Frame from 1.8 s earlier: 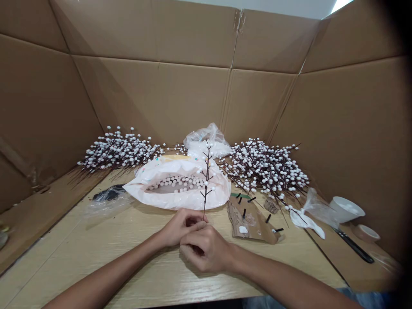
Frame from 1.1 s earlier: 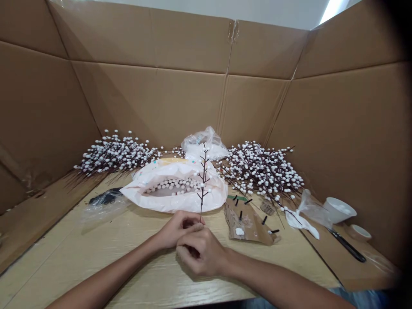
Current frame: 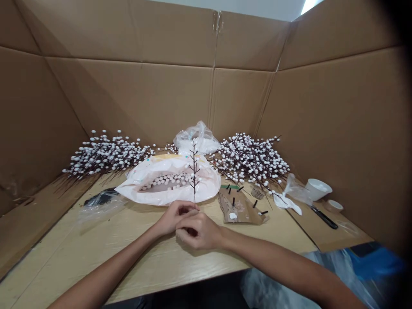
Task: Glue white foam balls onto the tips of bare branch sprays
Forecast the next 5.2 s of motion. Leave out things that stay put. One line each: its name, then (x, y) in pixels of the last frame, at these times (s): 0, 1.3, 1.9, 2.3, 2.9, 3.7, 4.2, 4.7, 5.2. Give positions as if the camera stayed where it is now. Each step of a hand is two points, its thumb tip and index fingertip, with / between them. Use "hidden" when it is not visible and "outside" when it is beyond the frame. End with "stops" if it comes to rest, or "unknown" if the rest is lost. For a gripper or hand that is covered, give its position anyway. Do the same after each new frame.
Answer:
brown branch spray with a few white foam balls: (194, 172) (199, 173) (200, 172) (200, 173) (191, 167) (196, 165) (197, 165) (198, 166) (195, 163)
short black glue applicator stick: (264, 213) (266, 212) (275, 198) (268, 193) (210, 175) (205, 183) stops
right hand: (180, 233)/(180, 239) (269, 211)/(271, 214) (277, 200)/(279, 197) (271, 198)/(270, 191) (215, 172)/(213, 170) (210, 179)/(208, 180) (209, 179)/(207, 180) (210, 177)/(208, 177) (211, 176)/(209, 177)

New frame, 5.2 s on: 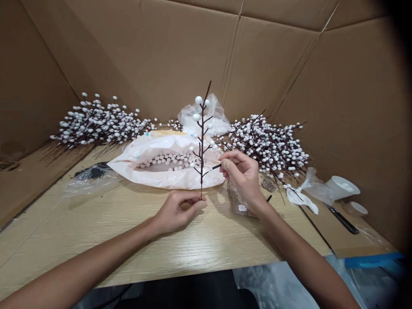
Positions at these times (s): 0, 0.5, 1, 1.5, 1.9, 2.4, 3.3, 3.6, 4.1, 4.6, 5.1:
brown branch spray with a few white foam balls: (202, 142) (201, 143) (200, 144) (200, 144) (200, 146) (212, 157) (217, 158) (219, 157) (221, 159) (225, 159) (226, 159)
short black glue applicator stick: (217, 167) (215, 168) (215, 168) (215, 169) (229, 162) (240, 148) (242, 153) (242, 153) (245, 153) stops
left hand: (206, 204)/(207, 206) (205, 204)/(206, 205) (205, 204)/(205, 206) (205, 205)/(205, 207) (206, 205)/(206, 208) (210, 215)/(210, 220) stops
right hand: (223, 160)/(220, 161) (222, 163)/(219, 163) (221, 162)/(219, 163) (222, 163)/(219, 164) (235, 157)/(232, 156) (247, 147)/(246, 145) (249, 146)/(247, 146) (249, 146)/(246, 145) (250, 147)/(247, 145) (253, 147)/(252, 144) (251, 148)/(251, 143)

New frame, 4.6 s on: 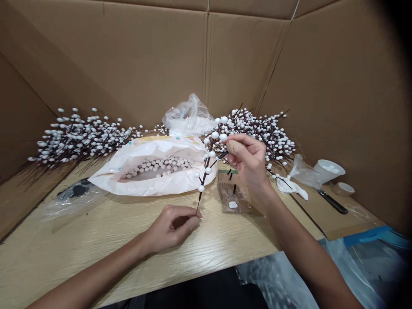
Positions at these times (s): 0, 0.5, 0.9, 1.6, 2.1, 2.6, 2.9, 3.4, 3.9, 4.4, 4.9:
brown branch spray with a few white foam balls: (209, 160) (209, 159) (209, 158) (206, 158) (205, 159) (205, 159) (204, 158) (201, 158) (201, 157) (201, 157) (191, 152)
short black glue applicator stick: (225, 154) (225, 153) (224, 152) (220, 150) (220, 150) (220, 150) (219, 148) (219, 147) (214, 150) (215, 150) (225, 146)
left hand: (199, 220)/(202, 223) (200, 219)/(202, 224) (199, 219)/(202, 221) (198, 218)/(202, 220) (198, 219)/(201, 219) (197, 218)/(202, 219) (197, 217)/(201, 218) (197, 217)/(200, 220) (196, 217)/(201, 220) (196, 217)/(200, 220) (192, 212)/(197, 214)
right hand: (229, 145)/(226, 143) (227, 146)/(226, 141) (227, 146)/(224, 141) (225, 148)/(223, 141) (223, 148)/(222, 143) (224, 148)/(223, 144) (222, 146)/(223, 143) (225, 147)/(225, 142) (219, 151)/(219, 148) (220, 150)/(220, 148) (227, 146)/(225, 143)

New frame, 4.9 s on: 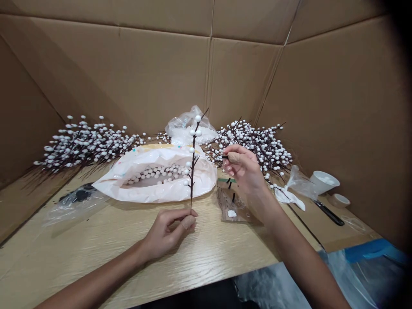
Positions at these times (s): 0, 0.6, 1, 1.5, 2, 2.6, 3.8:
brown branch spray with a few white foam balls: (193, 160) (193, 161) (192, 162) (196, 162) (182, 153) (215, 144) (227, 151)
short black glue applicator stick: (225, 156) (223, 158) (216, 162) (239, 208) (241, 207) (236, 207) (235, 214)
left hand: (193, 219)/(197, 222) (192, 220)/(197, 222) (191, 217)/(195, 219) (193, 218)/(197, 217) (194, 207)/(196, 212) (223, 191)/(225, 198) (224, 197)/(225, 202)
right hand: (227, 157)/(225, 153) (226, 158)/(225, 153) (219, 163)/(218, 159) (246, 210)/(238, 207) (251, 210)/(239, 206) (249, 210)/(236, 211) (250, 217)/(236, 220)

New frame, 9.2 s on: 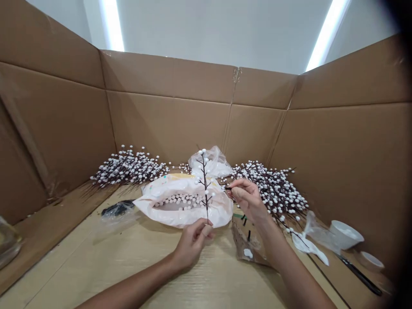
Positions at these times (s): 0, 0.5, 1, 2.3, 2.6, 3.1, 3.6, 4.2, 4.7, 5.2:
brown branch spray with a few white foam balls: (205, 185) (216, 188) (230, 194) (232, 193) (233, 193) (232, 193) (230, 192) (240, 192) stops
short black glue applicator stick: (229, 188) (249, 181) (255, 178) (257, 181) (257, 181) (255, 180) (265, 180) (283, 170) stops
left hand: (210, 225)/(212, 228) (216, 232)/(217, 237) (216, 238)/(219, 240) (216, 239)/(220, 239) (215, 239)/(219, 240) (216, 239)/(219, 240) (215, 238)/(218, 241) (216, 239)/(220, 238) (215, 239)/(219, 237) (214, 238)/(218, 235)
right hand: (234, 190)/(232, 187) (251, 185)/(251, 180) (257, 187)/(259, 182) (259, 188)/(261, 183) (259, 188)/(260, 185) (257, 188)/(258, 185) (267, 187)/(270, 184) (290, 177)/(291, 171) stops

